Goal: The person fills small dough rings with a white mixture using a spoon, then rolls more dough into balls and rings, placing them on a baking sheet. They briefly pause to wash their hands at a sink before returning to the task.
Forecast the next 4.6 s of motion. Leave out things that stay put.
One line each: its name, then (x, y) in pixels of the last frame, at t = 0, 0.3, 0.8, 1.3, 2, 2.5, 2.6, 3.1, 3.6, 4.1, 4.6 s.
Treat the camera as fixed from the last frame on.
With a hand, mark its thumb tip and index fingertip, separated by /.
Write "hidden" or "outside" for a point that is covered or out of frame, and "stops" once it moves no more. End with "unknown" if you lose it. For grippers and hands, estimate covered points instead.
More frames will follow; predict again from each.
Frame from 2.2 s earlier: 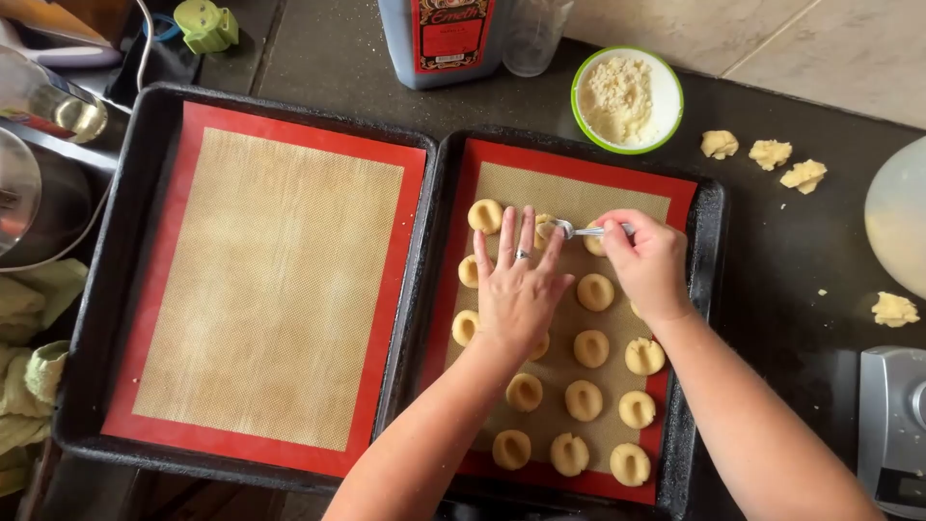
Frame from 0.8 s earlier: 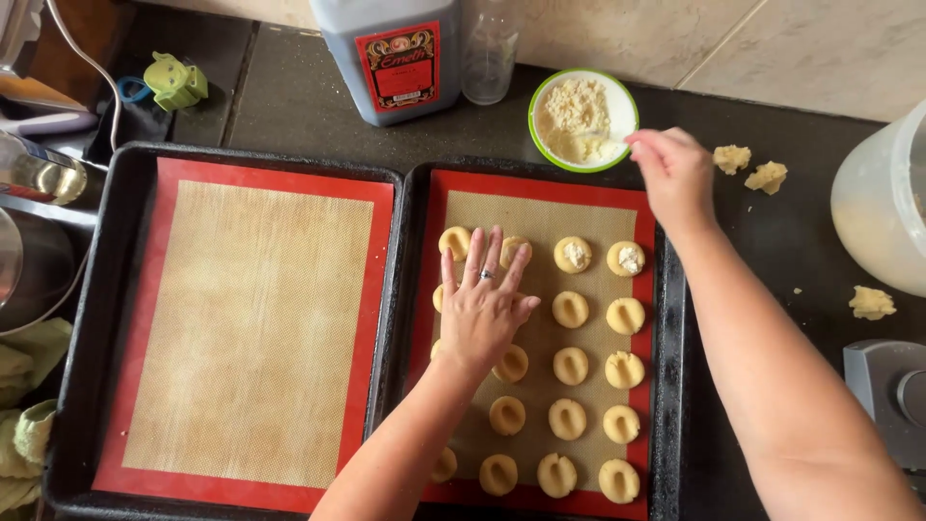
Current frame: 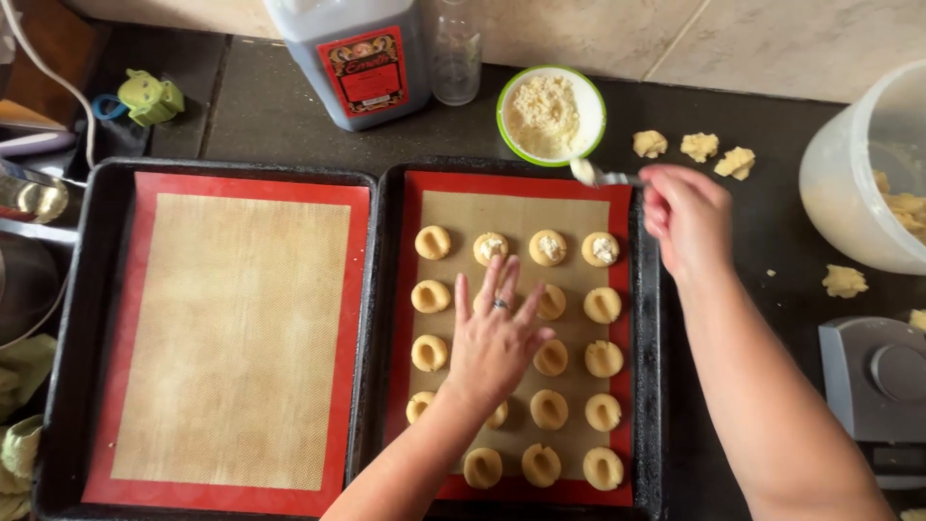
small metal spoon: (613, 178) (622, 299) (583, 314) (601, 303) (543, 135) (554, 153) (560, 154) (588, 315) (595, 317) (611, 146) (565, 147)
left hand: (556, 331)/(544, 282) (572, 353)/(551, 297) (579, 352)/(566, 300) (566, 350)/(550, 292) (557, 346)/(542, 290) (545, 351)/(529, 295) (543, 354)/(528, 297) (571, 361)/(561, 303) (563, 346)/(550, 296) (567, 339)/(554, 284) (555, 336)/(536, 282)
right hand: (653, 174)/(644, 168) (662, 301)/(651, 295) (599, 314)/(588, 309) (623, 307)/(612, 302) (559, 148)/(548, 136) (574, 163)/(563, 152) (586, 168)/(574, 157) (607, 316)/(594, 308) (611, 317)/(599, 312) (630, 156)/(621, 142) (582, 153)/(570, 148)

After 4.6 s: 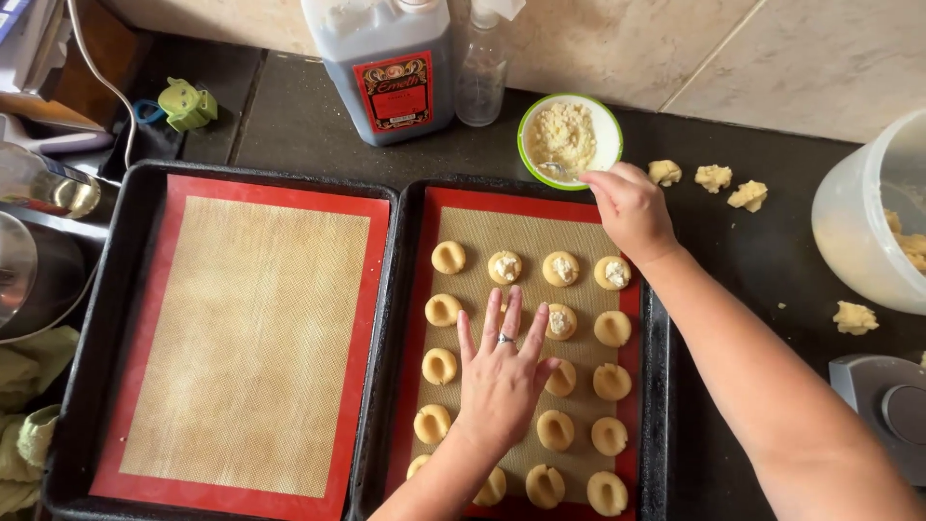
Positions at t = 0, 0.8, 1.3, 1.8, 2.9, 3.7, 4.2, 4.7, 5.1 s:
small metal spoon: (579, 175) (571, 176) (649, 270) (645, 348) (695, 276) (591, 175) (565, 171) (473, 246) (482, 242)
left hand: (561, 360)/(545, 305) (556, 370)/(545, 314) (585, 386)/(573, 329) (639, 403)/(630, 337) (619, 357)/(605, 295) (431, 371)/(397, 325) (475, 287)/(441, 249) (477, 301)/(451, 252) (475, 292)/(449, 248)
right hand: (595, 182)/(583, 176) (588, 177)/(576, 169) (689, 270)/(675, 267) (659, 352)/(650, 346) (716, 286)/(712, 270) (612, 175)/(605, 169) (594, 173)/(592, 166) (484, 242)/(479, 237) (492, 238)/(485, 235)

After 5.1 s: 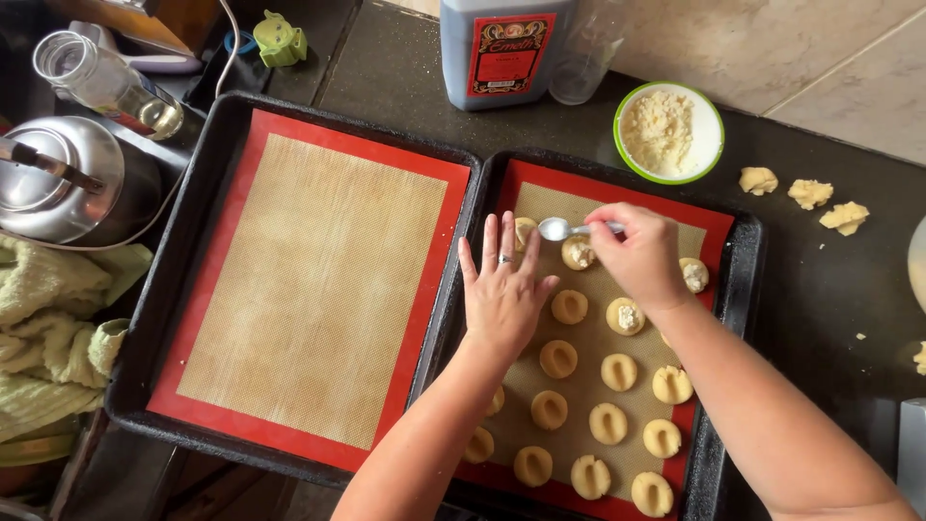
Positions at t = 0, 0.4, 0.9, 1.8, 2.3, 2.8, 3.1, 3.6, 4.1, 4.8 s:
small metal spoon: (580, 229) (579, 231) (709, 117) (686, 173) (671, 182) (658, 212) (559, 297) (560, 298) (575, 294) (688, 182)
left hand: (559, 280)/(537, 230) (543, 273)/(522, 221) (534, 280)/(517, 228) (494, 336)/(473, 286) (488, 355)/(467, 307) (535, 338)/(502, 288) (537, 351)/(518, 305) (541, 340)/(521, 284) stops
right hand: (592, 227)/(585, 222) (596, 228)/(591, 219) (728, 134)/(723, 121) (704, 175)/(693, 168) (694, 191)/(686, 179) (684, 225)/(676, 213) (581, 290)/(568, 284) (574, 293)/(561, 290) (593, 293)/(582, 286) (713, 186)/(697, 184)

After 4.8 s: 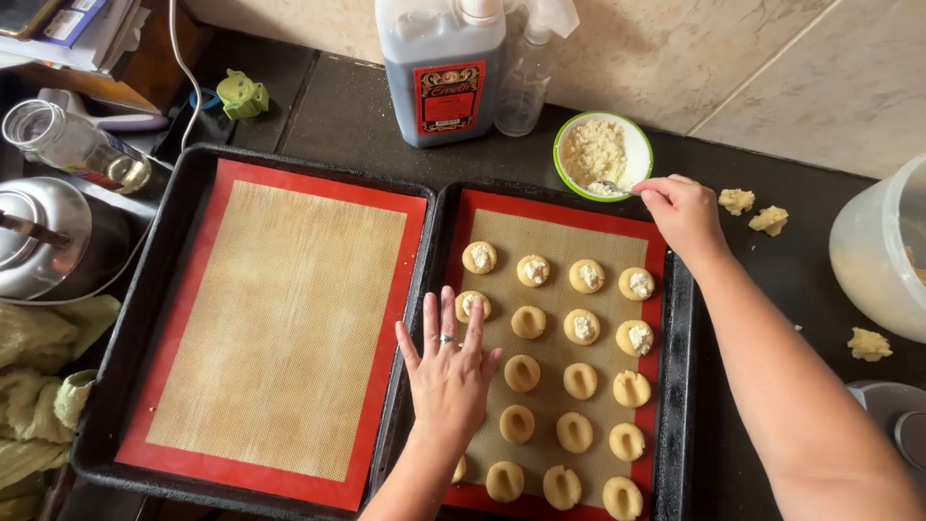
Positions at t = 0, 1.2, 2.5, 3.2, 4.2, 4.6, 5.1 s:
small metal spoon: (627, 191) (585, 319) (587, 329) (613, 130) (625, 169) (530, 345) (503, 356)
left hand: (502, 351)/(478, 298) (554, 363)/(531, 320) (549, 367)/(534, 312) (455, 402)/(423, 355) (478, 416)/(451, 368) (489, 394)/(465, 352) (502, 402)/(484, 349)
right hand: (647, 192)/(634, 192) (603, 324)/(591, 316) (605, 330)/(591, 326) (634, 140)/(620, 132) (648, 180)/(645, 169) (556, 351)/(542, 339) (519, 354)/(509, 351)

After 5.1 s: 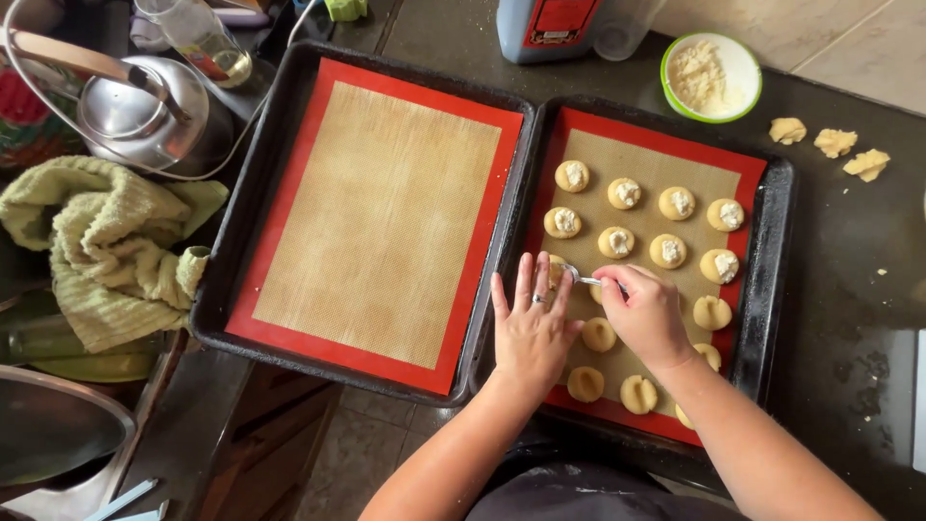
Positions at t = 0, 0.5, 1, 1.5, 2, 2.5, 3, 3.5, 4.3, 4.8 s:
small metal spoon: (590, 281) (601, 283) (742, 99) (699, 110) (731, 118) (655, 297) (657, 291) (657, 298) (654, 300) (664, 302)
left hand: (584, 325)/(569, 274) (566, 324)/(549, 270) (561, 329)/(543, 273) (554, 332)/(533, 277) (583, 343)/(577, 287) (602, 338)/(583, 290) (628, 350)/(622, 295) (636, 346)/(627, 288) (620, 341)/(604, 290) (627, 349)/(610, 300)
right hand: (608, 279)/(597, 276) (616, 288)/(605, 283) (752, 114)/(752, 98) (718, 115)/(706, 111) (754, 131)/(749, 119) (676, 297)/(661, 295) (670, 289)/(655, 286) (671, 294)/(658, 292) (674, 300)/(659, 296) (685, 301)/(671, 298)

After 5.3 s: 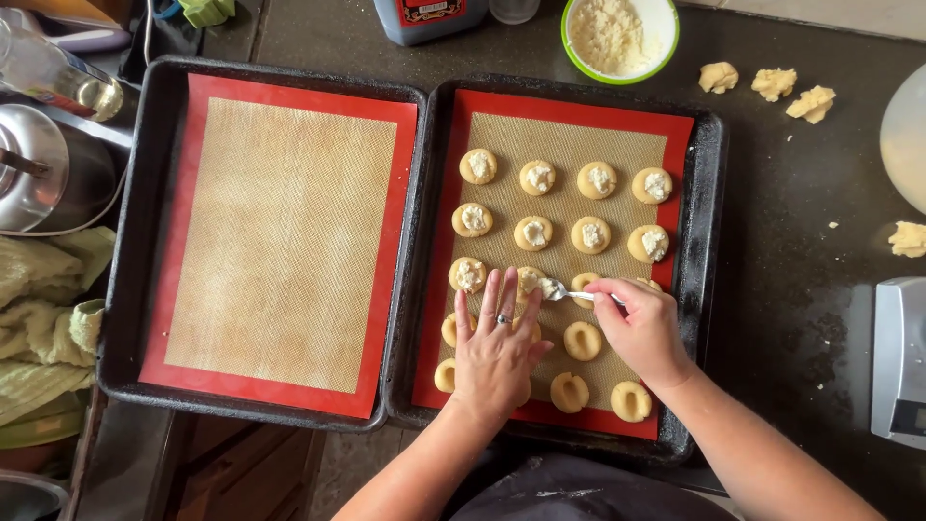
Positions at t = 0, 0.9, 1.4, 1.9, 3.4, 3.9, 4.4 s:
small metal spoon: (582, 294) (581, 290) (580, 293) (583, 294) (723, 189) (643, 21) (637, 71)
left hand: (554, 347)/(537, 291) (546, 321)/(527, 269) (554, 335)/(538, 274) (553, 334)/(540, 278) (657, 371)/(648, 337) unknown
right hand: (596, 296)/(582, 292) (601, 291)/(591, 285) (595, 292)/(579, 289) (600, 292)/(586, 290) (745, 198)/(736, 187) (672, 32)/(655, 24) (660, 70)/(647, 69)

